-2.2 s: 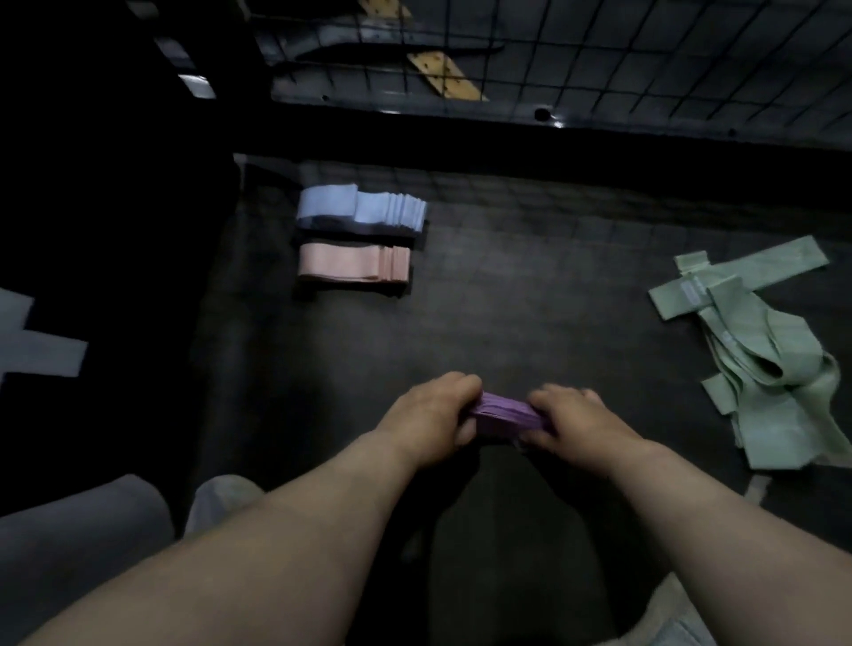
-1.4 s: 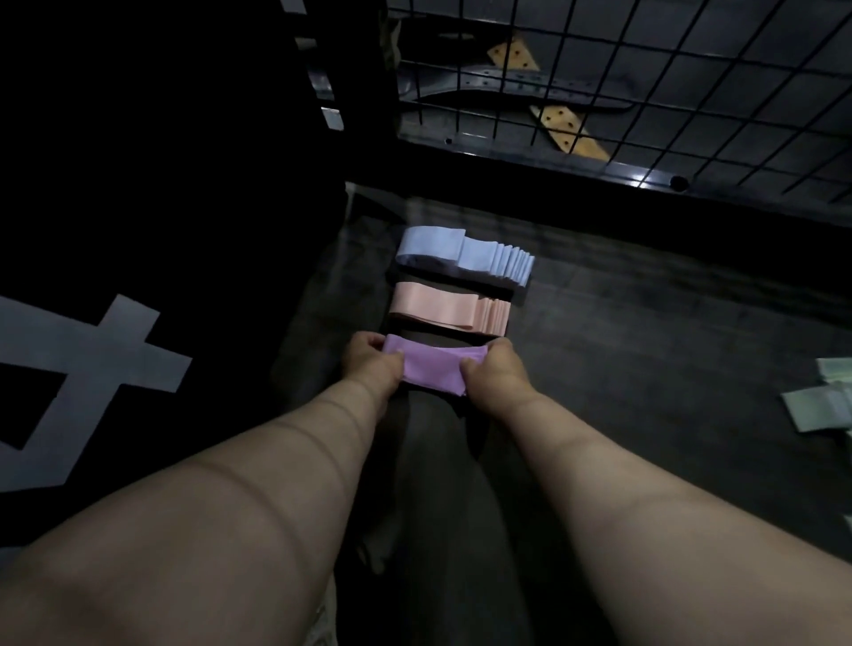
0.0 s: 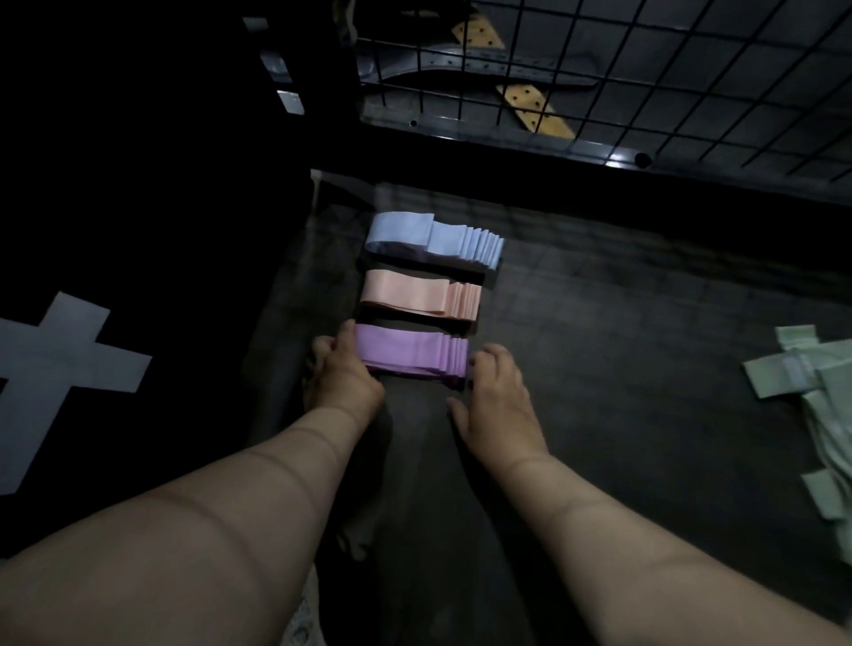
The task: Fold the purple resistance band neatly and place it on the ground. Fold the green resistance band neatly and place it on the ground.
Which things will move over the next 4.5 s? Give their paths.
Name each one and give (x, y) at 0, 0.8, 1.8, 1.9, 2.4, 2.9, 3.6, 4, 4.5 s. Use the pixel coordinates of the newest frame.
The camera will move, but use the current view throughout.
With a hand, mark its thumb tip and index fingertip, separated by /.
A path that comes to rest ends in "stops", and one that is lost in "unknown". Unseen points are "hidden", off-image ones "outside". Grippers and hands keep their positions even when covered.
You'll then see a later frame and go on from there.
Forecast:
folded purple resistance bands: (410, 350) (425, 354) (426, 366) stops
green resistance band: outside outside outside outside (734, 380) (718, 474) (683, 471) (672, 459) (595, 500)
left hand: (368, 375)/(350, 321) (430, 398)/(432, 349) (647, 468)/(652, 433) (640, 454)/(644, 421) (751, 443)/(745, 358) (755, 476)/(805, 482) (704, 507)/(724, 504) (558, 455)/(539, 460) (516, 477)/(500, 457)
right hand: (454, 400)/(470, 357) (709, 417)/(725, 394) (744, 399)/(740, 376) (743, 386)/(748, 374) (745, 370)/(764, 342) (833, 413)/(814, 395) (717, 404)/(706, 399) (809, 441)/(819, 441) (739, 508)/(743, 506)

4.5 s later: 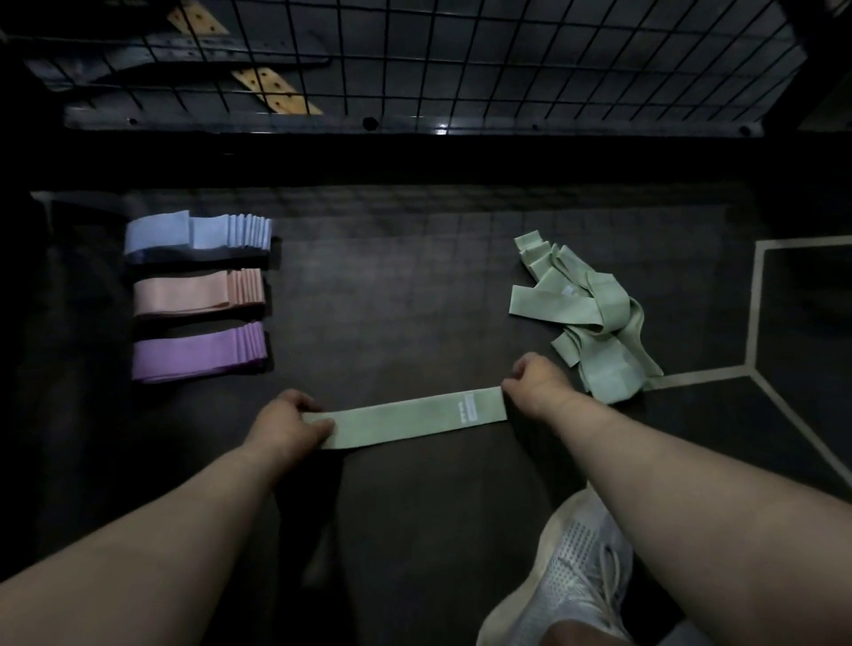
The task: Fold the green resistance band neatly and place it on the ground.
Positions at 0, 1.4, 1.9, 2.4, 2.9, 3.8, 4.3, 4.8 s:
green resistance band: (566, 305) (428, 220) (489, 123) (440, 85) (480, 314) (478, 369) (402, 403) (403, 421)
left hand: (331, 425)/(315, 414) (521, 255)/(485, 234) unknown

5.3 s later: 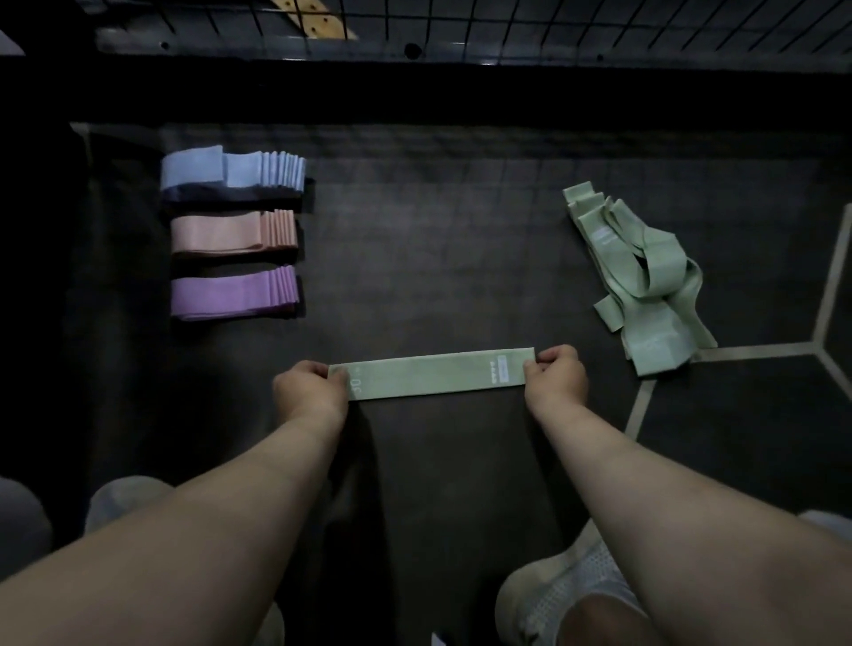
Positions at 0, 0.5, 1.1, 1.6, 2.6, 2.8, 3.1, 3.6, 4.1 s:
green resistance band: (662, 260) (662, 260) (662, 260) (662, 253) (751, 191) (751, 165) (806, 171) hidden hidden
green resistance band: hidden hidden hidden hidden (664, 284) (662, 242) (569, 238) stops
left hand: (338, 364)/(334, 372) (332, 368)/(324, 364) (336, 359)/(324, 358) (342, 340)/(323, 329) (438, 278)/(416, 256) (502, 234)/(478, 213) (603, 194)/(581, 176) unknown
right hand: (532, 360)/(540, 357) (539, 361)/(542, 361) (530, 356)/(542, 341) (599, 261)/(594, 252) (764, 193)/outside (817, 147)/outside (851, 85)/outside unknown

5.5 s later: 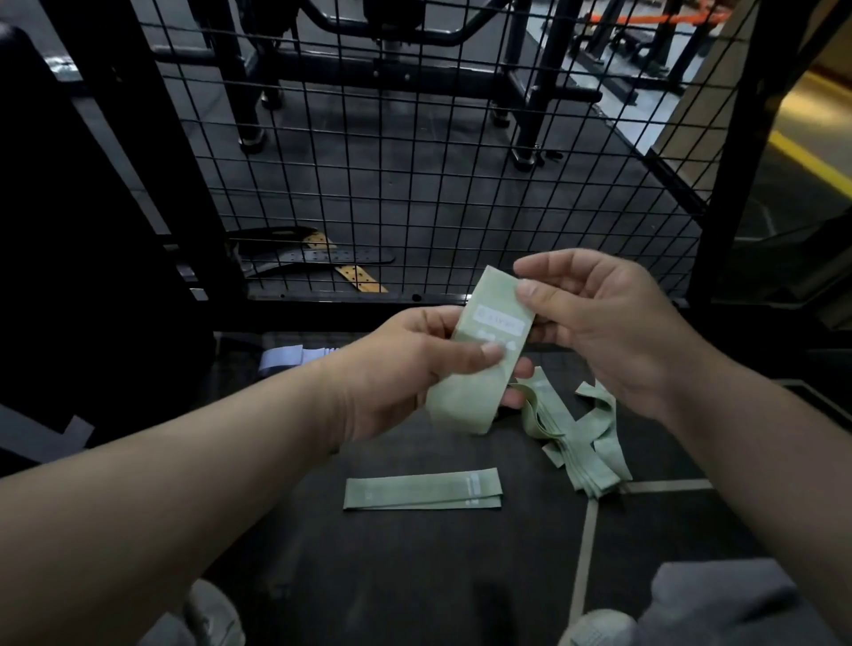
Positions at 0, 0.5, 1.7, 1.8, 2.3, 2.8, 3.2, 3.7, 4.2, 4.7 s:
green resistance band: (477, 360) (499, 361) (420, 478) (422, 479) (425, 488) stops
green resistance band: (530, 406) (530, 406) (530, 406) (530, 406) (530, 406) (530, 406) (527, 412) (497, 408) (456, 361) (439, 347)
left hand: (499, 352)/(519, 341) (474, 413)/(482, 406) (365, 500)/(356, 463) (365, 508)/(361, 462) (366, 506)/(362, 473) (357, 482)/(342, 476) (377, 463)/(362, 450) (416, 427)/(413, 408) (461, 349)/(479, 334) (460, 337)/(459, 331)
right hand: (522, 284)/(516, 273) (571, 261)/(561, 272) (485, 508)/(479, 462) (492, 503)/(482, 465) (490, 505)/(484, 476) (483, 452)/(488, 435) (474, 417)/(480, 384) (477, 386)/(473, 386) (505, 333)/(467, 312) (524, 279)/(531, 261)

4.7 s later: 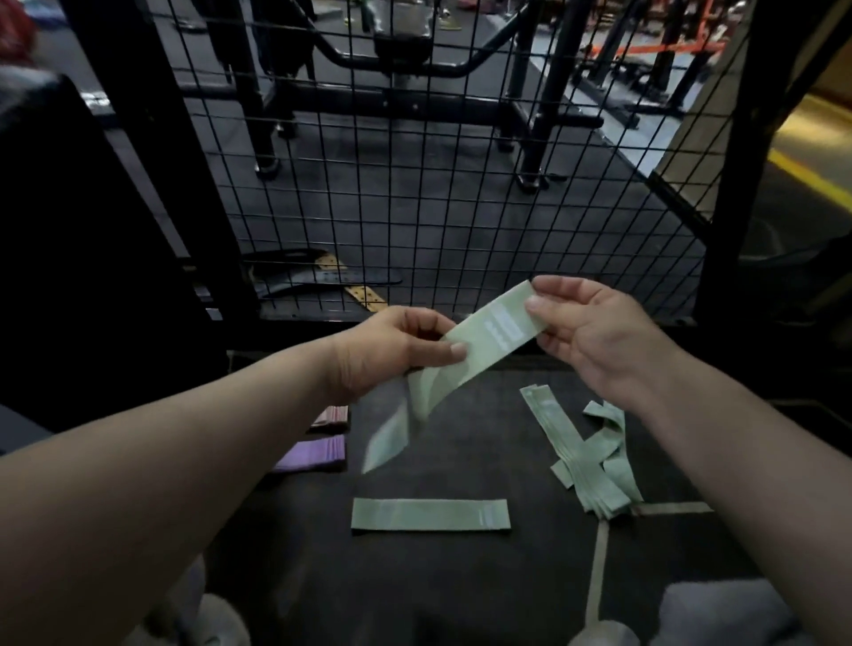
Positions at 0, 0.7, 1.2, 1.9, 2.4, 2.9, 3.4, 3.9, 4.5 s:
green resistance band: (446, 366) (446, 409) (431, 503) (423, 510) (425, 511) (434, 514) (436, 515) (436, 500) (431, 511)
left hand: (465, 357)/(464, 351) (368, 418)/(365, 421) (365, 493)/(358, 491) (373, 515)/(352, 488) (388, 513)/(393, 493) (361, 504)/(343, 497) (376, 494)/(369, 482) (368, 486)/(369, 481) (363, 498)/(350, 495)
right hand: (526, 301)/(532, 284) (530, 400)/(537, 394) (504, 504)/(506, 498) (472, 524)/(480, 487) (457, 527)/(450, 495) (499, 506)/(529, 507) (505, 531)/(509, 529) (511, 509)/(508, 504) (506, 512)/(509, 513)

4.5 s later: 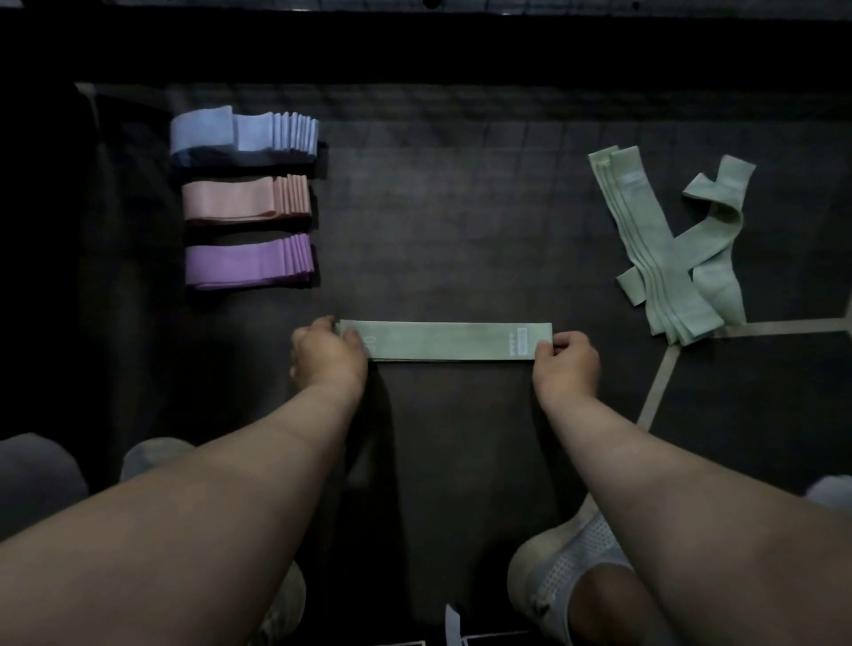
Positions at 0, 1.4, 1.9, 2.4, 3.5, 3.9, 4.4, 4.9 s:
bunch of green resistance bands: (654, 246) (654, 246) (654, 246) (654, 246) (648, 244) (699, 163) (664, 161) (664, 161)
green resistance band: (702, 240) (702, 240) (702, 240) (702, 240) (702, 240) (702, 240) (702, 240) (705, 219)
left hand: (347, 324)/(330, 317) (390, 346)/(395, 315) (405, 356)/(413, 331) (371, 359)/(367, 345) (405, 340)/(396, 328) (408, 336)/(402, 321) (409, 345)/(402, 332) (404, 355)/(403, 329)
right hand: (549, 338)/(551, 338) (480, 360)/(475, 313) (474, 385)/(470, 366) (519, 346)/(523, 335) (690, 322)/(705, 329) (755, 164)/(775, 158) (619, 294)/(637, 289) (691, 248)/(695, 250)

